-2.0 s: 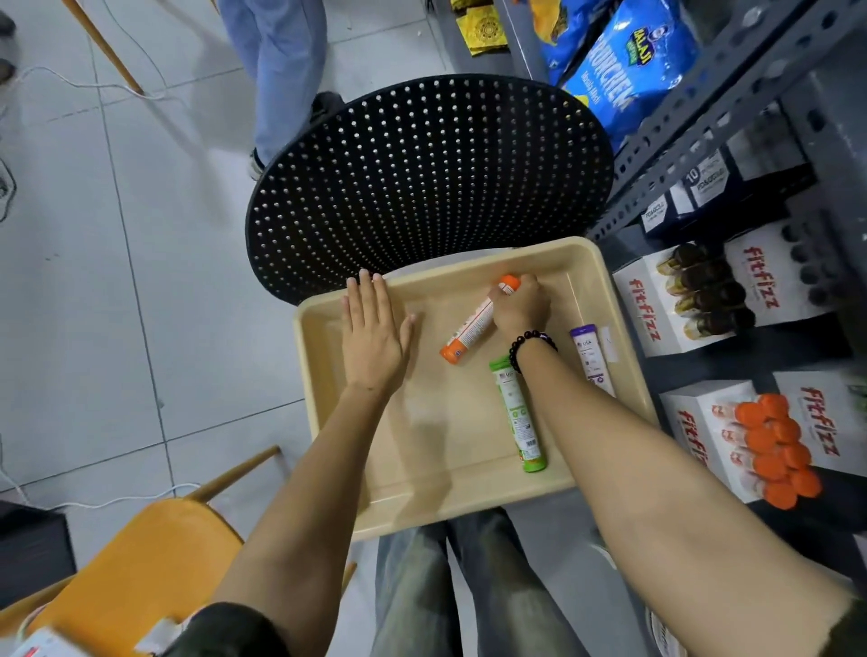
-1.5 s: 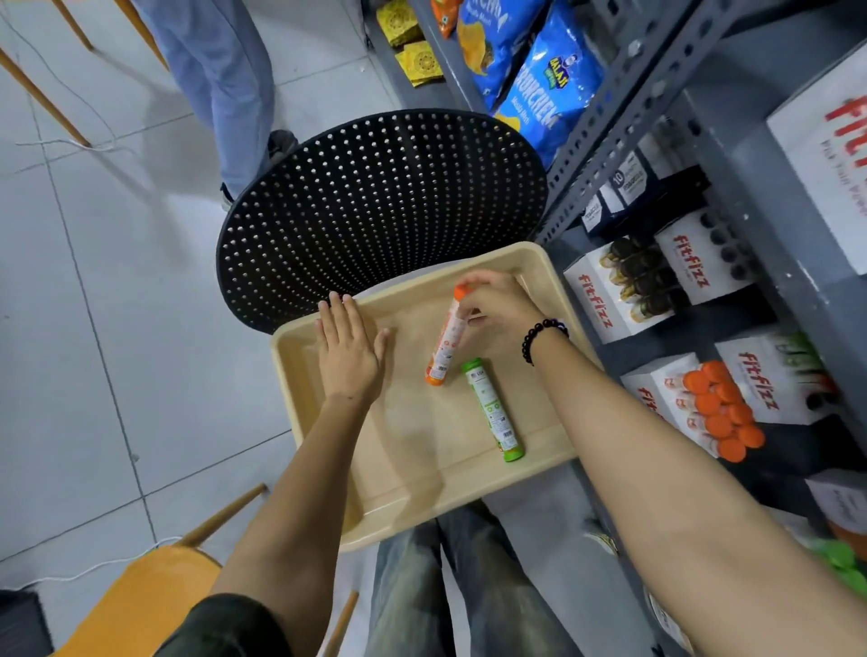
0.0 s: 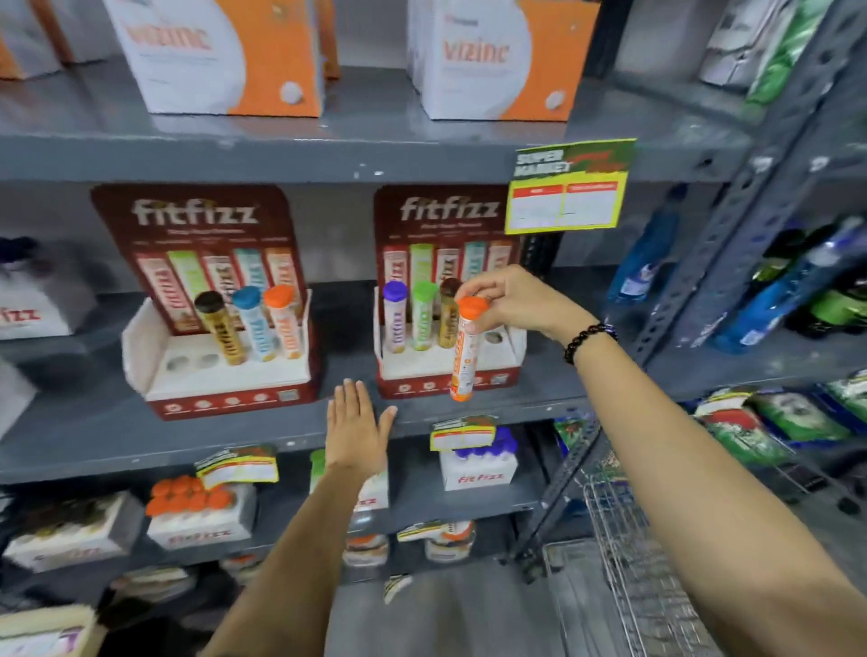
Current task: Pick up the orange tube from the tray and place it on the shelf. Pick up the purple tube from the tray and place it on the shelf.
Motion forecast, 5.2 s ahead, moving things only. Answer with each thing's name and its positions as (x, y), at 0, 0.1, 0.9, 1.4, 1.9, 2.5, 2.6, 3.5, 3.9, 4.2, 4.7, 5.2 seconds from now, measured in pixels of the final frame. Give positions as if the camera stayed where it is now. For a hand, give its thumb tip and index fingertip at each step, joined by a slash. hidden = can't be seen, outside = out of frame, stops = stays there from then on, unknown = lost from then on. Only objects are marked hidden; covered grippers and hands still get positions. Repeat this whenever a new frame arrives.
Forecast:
orange-capped tube: (466, 350) (488, 340) (510, 309) (508, 305) (502, 302) (501, 313) stops
purple-capped tube: (43, 646) (43, 646) (43, 646) (43, 646) (43, 646) (43, 646) (43, 646) (43, 646) (43, 646) (43, 646) (67, 649) (90, 651)
left hand: (388, 406)/(355, 379) (388, 405)/(349, 385) (389, 405)/(349, 385) (389, 405)/(351, 384) (390, 406)/(351, 384) (391, 405)/(352, 383) (391, 406)/(352, 384) (360, 428)/(320, 407) (68, 624)/(49, 620) outside outside outside
right hand: (469, 333)/(454, 308) (488, 325)/(475, 300) (529, 283)/(503, 274) (523, 273)/(499, 274) (519, 270)/(494, 267) (517, 293)/(493, 292) (517, 294)/(493, 292) (432, 323)/(424, 286) (94, 502)/(70, 473) outside outside outside

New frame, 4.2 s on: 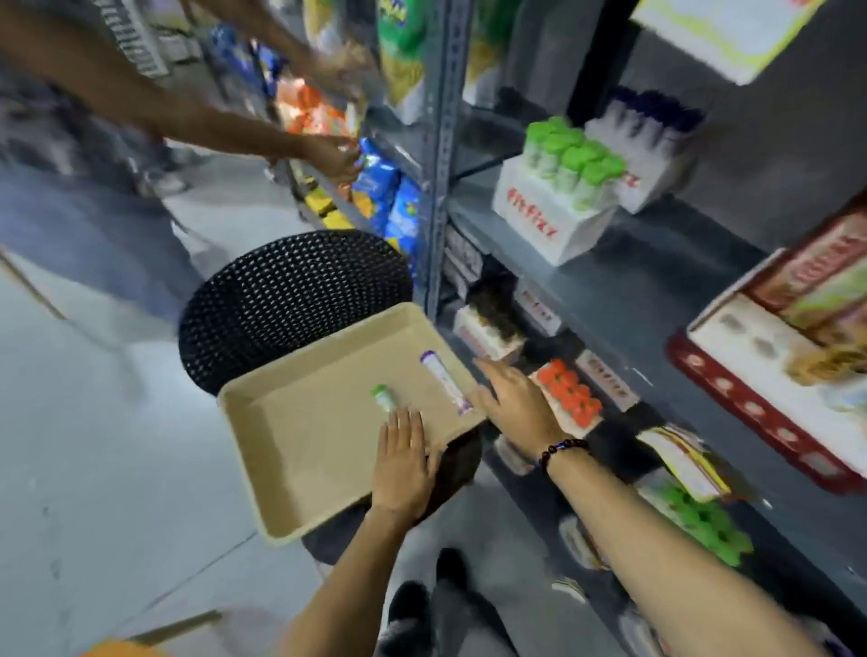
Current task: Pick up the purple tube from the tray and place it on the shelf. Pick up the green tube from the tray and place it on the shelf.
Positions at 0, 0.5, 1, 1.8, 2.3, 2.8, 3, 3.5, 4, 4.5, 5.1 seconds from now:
purple-capped tube: (446, 382) (453, 399) (462, 417) (524, 331) (787, 317) (822, 300) (823, 293) (798, 286) (785, 290) hidden hidden
left hand: (434, 436)/(411, 436) (419, 419)/(397, 427) (421, 417)/(395, 418) (456, 405)/(427, 416) (664, 338)/(629, 317) (656, 345)/(655, 311) (658, 344)/(654, 310) (659, 346)/(655, 311) (659, 347)/(656, 311) (605, 349)/(586, 319) (397, 441)/(379, 453)
right hand: (482, 382)/(478, 359) (432, 366)/(417, 350) (429, 356)/(426, 358) (530, 313)/(529, 299) (802, 283)/(822, 259) outside/(849, 240) outside/(847, 246) outside/(822, 247) (839, 285)/(815, 239) (755, 228)/(772, 183) (422, 379)/(418, 364)

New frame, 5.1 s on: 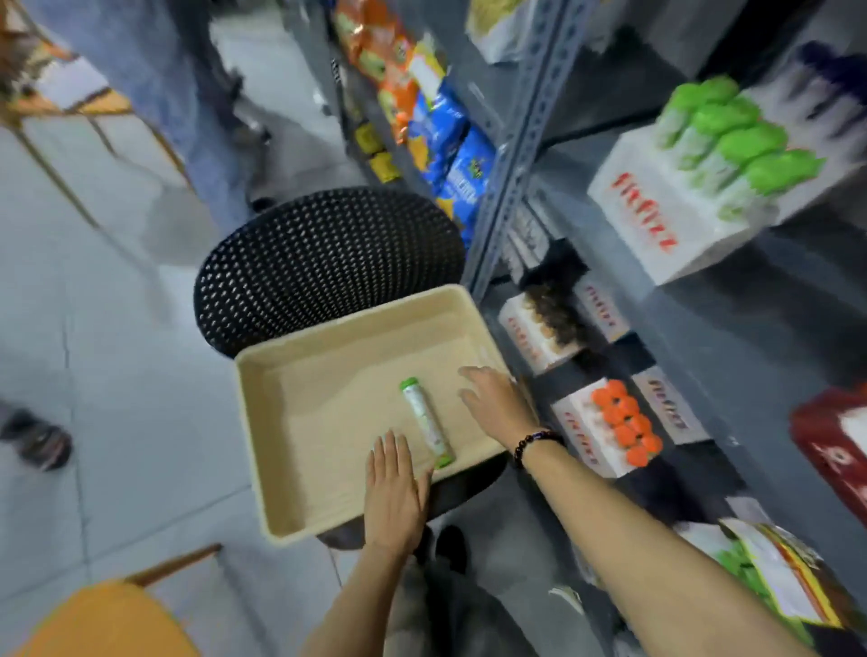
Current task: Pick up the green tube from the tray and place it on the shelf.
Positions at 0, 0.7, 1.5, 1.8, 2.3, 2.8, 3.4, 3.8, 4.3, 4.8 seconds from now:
green-capped tube: (427, 421) (425, 420) outside outside outside outside outside outside outside outside
left hand: (423, 456)/(399, 457) (421, 457)/(398, 447) (648, 403)/(595, 364) (850, 456)/(791, 370) (803, 449)/(791, 382) stops
right hand: (463, 389)/(460, 368) (410, 393)/(405, 380) (794, 345)/(809, 292) outside outside outside outside outside outside outside

